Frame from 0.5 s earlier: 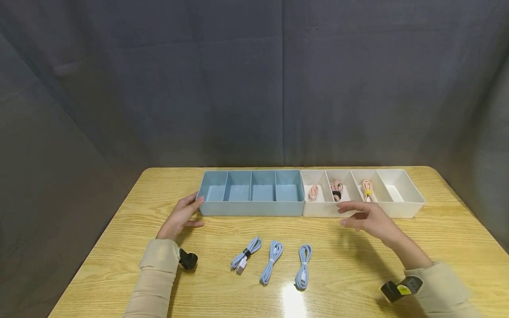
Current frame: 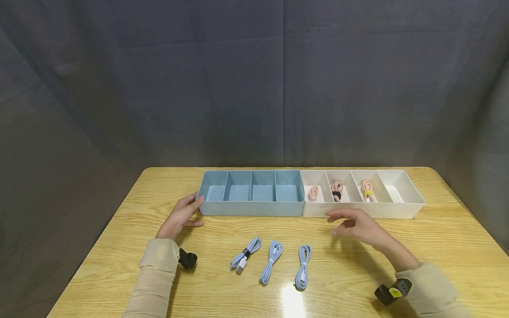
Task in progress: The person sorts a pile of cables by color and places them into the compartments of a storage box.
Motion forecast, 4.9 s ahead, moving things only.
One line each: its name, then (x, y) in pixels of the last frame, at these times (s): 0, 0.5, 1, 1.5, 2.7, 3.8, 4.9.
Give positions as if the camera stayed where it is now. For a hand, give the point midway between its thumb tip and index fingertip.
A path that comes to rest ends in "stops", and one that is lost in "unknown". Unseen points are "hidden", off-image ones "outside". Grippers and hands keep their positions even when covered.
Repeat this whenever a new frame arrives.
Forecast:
coiled light blue cable: (303, 268) (303, 268) (303, 268) (303, 268) (305, 267) (307, 255) (305, 230)
right hand: (325, 219) (319, 226) (313, 233) (308, 242) (308, 245) (312, 234) (312, 212)

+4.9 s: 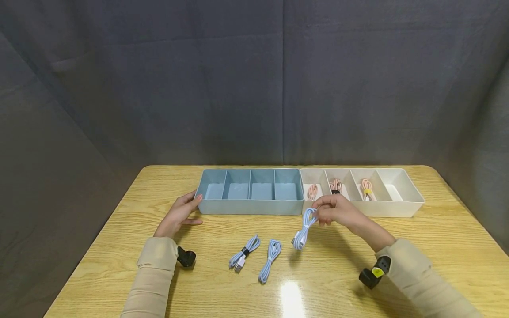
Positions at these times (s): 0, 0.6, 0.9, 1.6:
coiled light blue cable: (305, 229) (304, 213) (302, 203) (300, 184)
right hand: (312, 211) (312, 197) (311, 189) (308, 173)

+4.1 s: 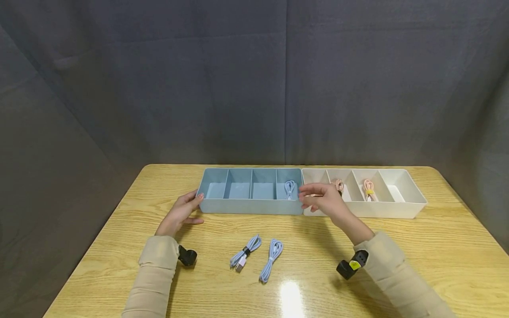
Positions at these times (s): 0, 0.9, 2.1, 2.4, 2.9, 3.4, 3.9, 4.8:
light blue cable with white tie: (271, 261) (271, 261) (271, 260) (271, 261) (270, 257) (274, 255) (271, 241) (269, 214)
right hand: (298, 192) (283, 213) (276, 240) (278, 243) (285, 245) (288, 243) (288, 236) (283, 219)

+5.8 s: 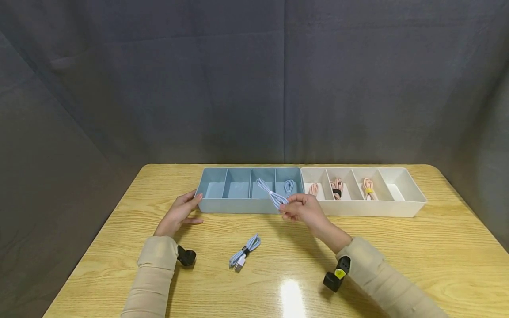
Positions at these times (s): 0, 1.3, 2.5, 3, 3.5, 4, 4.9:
right hand: (281, 203) (272, 188) (267, 201) (262, 213) (257, 224) (257, 237) (263, 243)

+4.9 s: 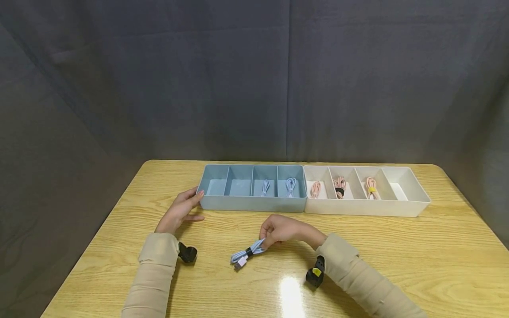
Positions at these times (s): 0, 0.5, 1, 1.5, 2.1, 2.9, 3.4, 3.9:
light blue cable with black strap: (249, 253) (246, 240) (244, 222) (245, 207) (243, 189) (241, 176) (241, 172) (240, 185)
right hand: (264, 241) (263, 236) (261, 226) (259, 215) (254, 202) (249, 188) (248, 183) (249, 182)

